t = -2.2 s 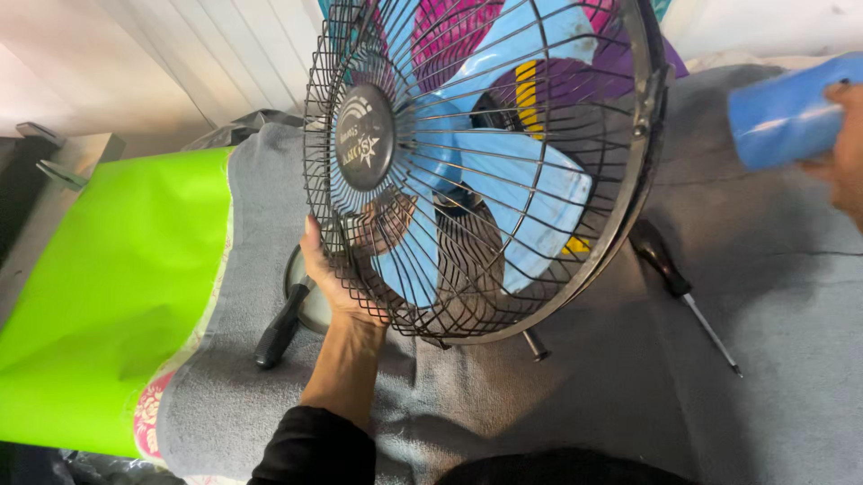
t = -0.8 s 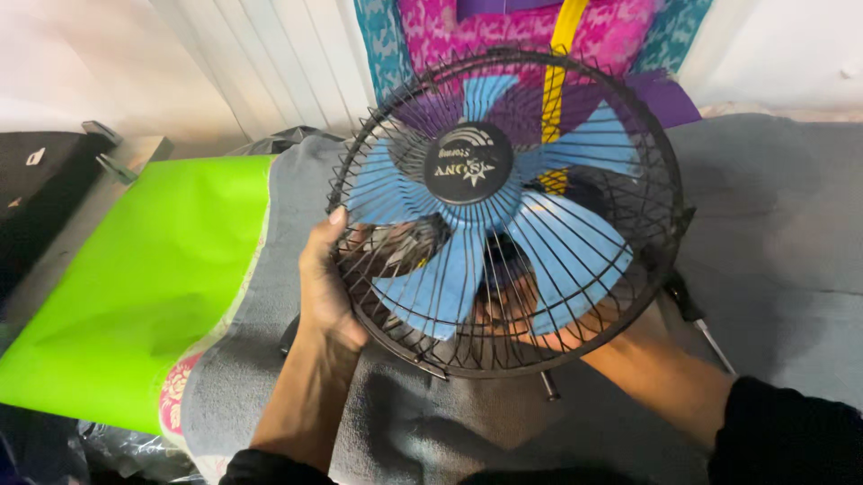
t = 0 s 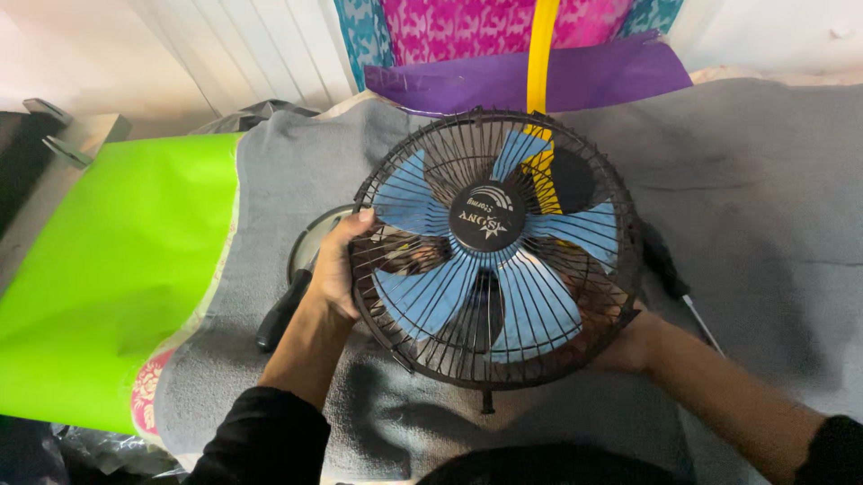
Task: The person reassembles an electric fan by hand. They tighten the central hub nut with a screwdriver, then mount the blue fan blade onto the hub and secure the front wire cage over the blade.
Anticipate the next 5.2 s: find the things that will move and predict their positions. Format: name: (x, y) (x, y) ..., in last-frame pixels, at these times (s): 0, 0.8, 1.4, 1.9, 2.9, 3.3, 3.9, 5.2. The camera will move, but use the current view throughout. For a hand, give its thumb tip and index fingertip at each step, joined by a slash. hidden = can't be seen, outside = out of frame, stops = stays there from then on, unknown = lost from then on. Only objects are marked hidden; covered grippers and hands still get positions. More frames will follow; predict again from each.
electric fan with blue blades and black wire cage: (496, 249) (489, 251) (496, 254) (495, 255) (482, 232) (561, 156) (641, 102) (605, 99)
left hand: (366, 209)/(400, 224) (359, 209)/(396, 220) (381, 223)/(405, 227) (363, 231)/(406, 243) (337, 250)/(395, 237) (370, 196)/(439, 175) (475, 142)/(528, 132) (479, 137)/(519, 103)
right hand: (588, 272)/(546, 292) (618, 184)/(627, 201) (591, 186)/(573, 210) (589, 187)/(567, 206) (600, 169)/(568, 192) (759, 101)/(664, 102) outside/(758, 37) (773, 63)/(763, 85)

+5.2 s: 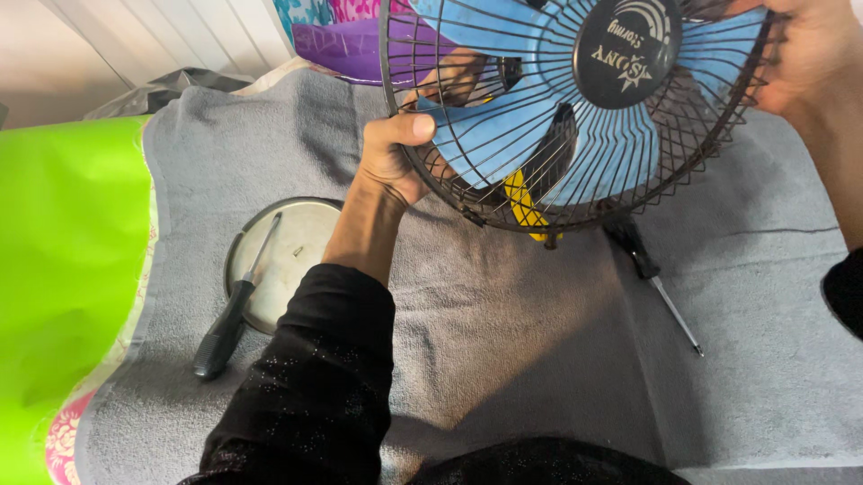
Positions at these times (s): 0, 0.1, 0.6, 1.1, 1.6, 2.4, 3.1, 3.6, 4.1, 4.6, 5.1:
electric fan with blue blades and black wire cage: (573, 67) (571, 71) (561, 82) (550, 92) (554, 102) (550, 108) (567, 95) (564, 115) stops
small metal screw: (297, 252) (297, 252) (297, 252) (297, 252) (297, 252) (297, 252) (297, 252) (297, 252) (325, 263) (353, 274) (380, 285)
left hand: (424, 125)/(471, 74) (424, 129)/(471, 79) (422, 149)/(460, 98) (416, 167)/(454, 113) (413, 173)/(442, 130) (383, 153)/(423, 118) (402, 122)/(411, 103) (368, 168)/(368, 155) (294, 249)/(285, 232) (311, 252)/(309, 245) (370, 279)/(384, 277)
right hand: (759, 13)/(746, 39) (758, 13)/(747, 39) (740, 23)/(754, 69) (722, 36)/(714, 68) (731, 36)/(683, 52) (728, 75)/outside (663, 118)/(745, 35) (584, 191)/(599, 156) (393, 327)/(375, 301) (382, 315)/(368, 284) (385, 291)/(384, 279)

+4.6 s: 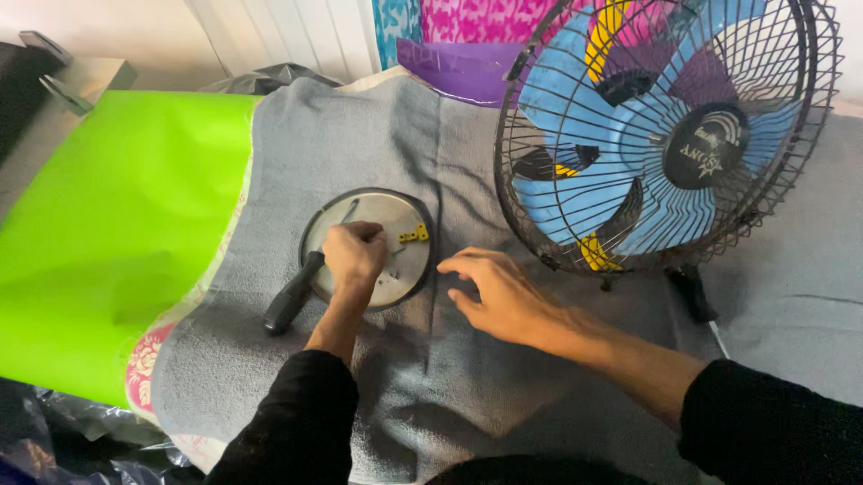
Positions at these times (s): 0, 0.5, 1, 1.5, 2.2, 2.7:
small yellow plastic clip: (421, 233) (421, 233) (426, 231) (432, 239) (481, 229) (488, 210)
small metal screw: (421, 258) (445, 272) (458, 280) (450, 266) (490, 237) (497, 220)
left hand: (381, 236)/(379, 230) (437, 265)/(447, 267) (426, 241)/(424, 217) (438, 248)/(423, 227) (473, 236)/(476, 216) (481, 216)/(484, 194)
right hand: (450, 294)/(441, 266) (450, 278)/(448, 268) (462, 284)/(460, 278) (459, 273)/(454, 264) (497, 242)/(492, 234) (503, 232)/(514, 182)

